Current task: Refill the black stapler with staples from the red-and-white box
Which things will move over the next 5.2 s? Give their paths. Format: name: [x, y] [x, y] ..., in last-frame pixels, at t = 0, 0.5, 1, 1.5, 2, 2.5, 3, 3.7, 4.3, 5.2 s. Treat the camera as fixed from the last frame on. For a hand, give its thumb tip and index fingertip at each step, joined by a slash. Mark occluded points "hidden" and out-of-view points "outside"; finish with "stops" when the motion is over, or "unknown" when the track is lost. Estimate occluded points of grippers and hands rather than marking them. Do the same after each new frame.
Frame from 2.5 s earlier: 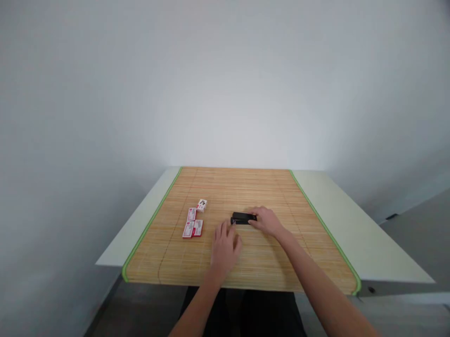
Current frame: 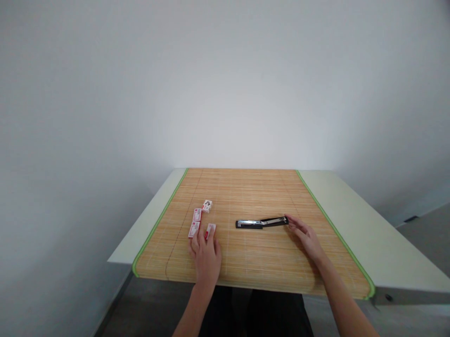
red-and-white staple box: [210, 231] [253, 245] [251, 245] [251, 245] [256, 248] [252, 247] [242, 246] [254, 246] stops
left hand: [217, 242]/[216, 228] [247, 256]/[250, 237] [245, 252]/[247, 240] [245, 253]/[247, 239] [239, 253]/[239, 242] [239, 253]/[240, 242] [239, 253]/[240, 242] [239, 253]/[239, 242] [241, 254]/[241, 242] [248, 255]/[246, 244]
right hand: [293, 228]/[288, 216] [298, 226]/[295, 215] [265, 250]/[264, 248] [260, 252]/[262, 248] [269, 254]/[265, 243] [256, 247]/[255, 245] [245, 246]/[246, 246] [270, 246]/[269, 244] [273, 253]/[271, 249] [261, 254]/[260, 246]

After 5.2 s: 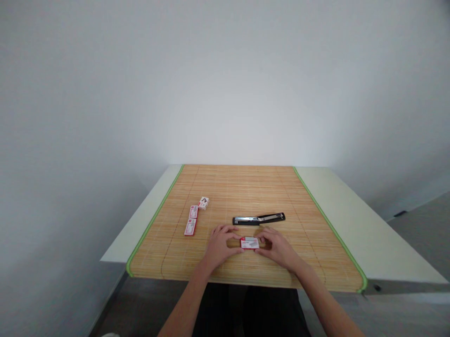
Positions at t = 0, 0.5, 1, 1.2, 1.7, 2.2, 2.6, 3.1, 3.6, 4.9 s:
black stapler: [259, 220] [259, 220] [260, 224] [261, 227] [260, 227] [260, 227] [262, 227] [258, 226] [245, 226] [262, 228]
red-and-white staple box: [250, 242] [249, 241] [249, 241] [249, 241] [249, 241] [249, 241] [249, 241] [249, 241] [249, 241] [238, 237]
silver strip of staples: hidden [251, 238] [245, 226] [244, 226] [246, 226] hidden hidden hidden hidden hidden
left hand: [244, 252]/[243, 240] [238, 231]/[236, 221] [240, 232]/[240, 223] [241, 234]/[240, 225] [241, 234]/[240, 226] [241, 235]/[240, 225] [241, 234]/[240, 225] [242, 234]/[240, 226] [242, 234]/[241, 225] [245, 248]/[238, 224]
right hand: [257, 250]/[256, 242] [255, 241]/[252, 233] [251, 228]/[248, 226] [248, 227]/[246, 224] [248, 229]/[247, 226] [247, 231]/[247, 229] [280, 229]/[277, 215] [270, 221]/[268, 211] [242, 233]/[236, 223] [263, 234]/[265, 222]

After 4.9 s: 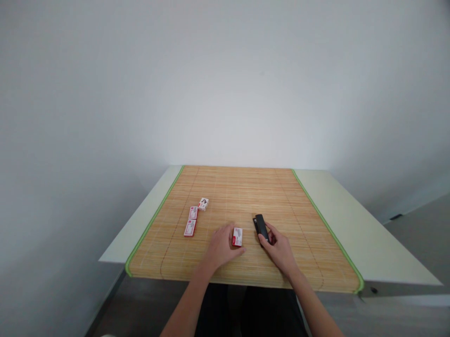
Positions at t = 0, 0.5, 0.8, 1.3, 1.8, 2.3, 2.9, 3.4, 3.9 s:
black stapler: [261, 228] [254, 232] stops
red-and-white staple box: [190, 227] [190, 227] [190, 227] [190, 227] [190, 227] [190, 227] [203, 244] [236, 234] [244, 240]
left hand: [244, 248]/[238, 224] [248, 251]/[243, 232] [247, 254]/[243, 234] [247, 253]/[244, 233] [249, 254]/[245, 234] [225, 243]/[220, 222] [201, 255]/[208, 231] [240, 246]/[237, 227] [251, 255]/[248, 231]
right hand: [262, 235]/[264, 223] [254, 239]/[254, 229] [256, 240]/[253, 234] [256, 241]/[254, 233] [257, 240]/[255, 232] [263, 239]/[262, 228] [261, 241]/[262, 229] [260, 241]/[261, 228] [257, 242]/[257, 230]

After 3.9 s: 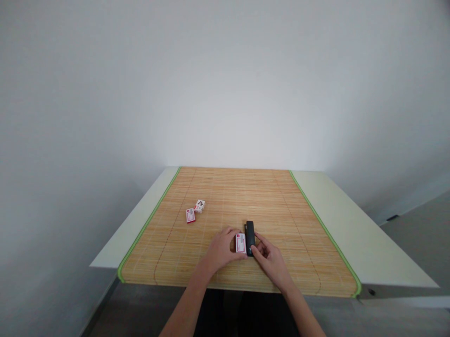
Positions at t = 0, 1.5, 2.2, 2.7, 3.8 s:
red-and-white staple box: [191, 215] [197, 222] [243, 243] stops
left hand: [247, 259]/[245, 234] [201, 227]/[198, 214] [247, 258]/[248, 235] stops

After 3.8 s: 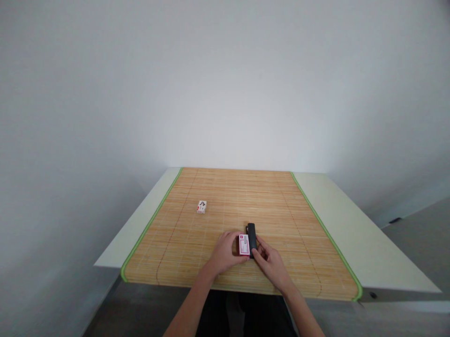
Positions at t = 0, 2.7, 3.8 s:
black stapler: [252, 239] [284, 237] [302, 236]
red-and-white staple box: [243, 244] [279, 244] [295, 240]
small white printed box: [202, 207] [273, 226] [289, 225]
left hand: [249, 261]/[246, 235] [271, 227]/[276, 224] [284, 233]/[287, 227]
right hand: [254, 250]/[254, 236] [282, 255]/[280, 244] [300, 252]/[297, 241]

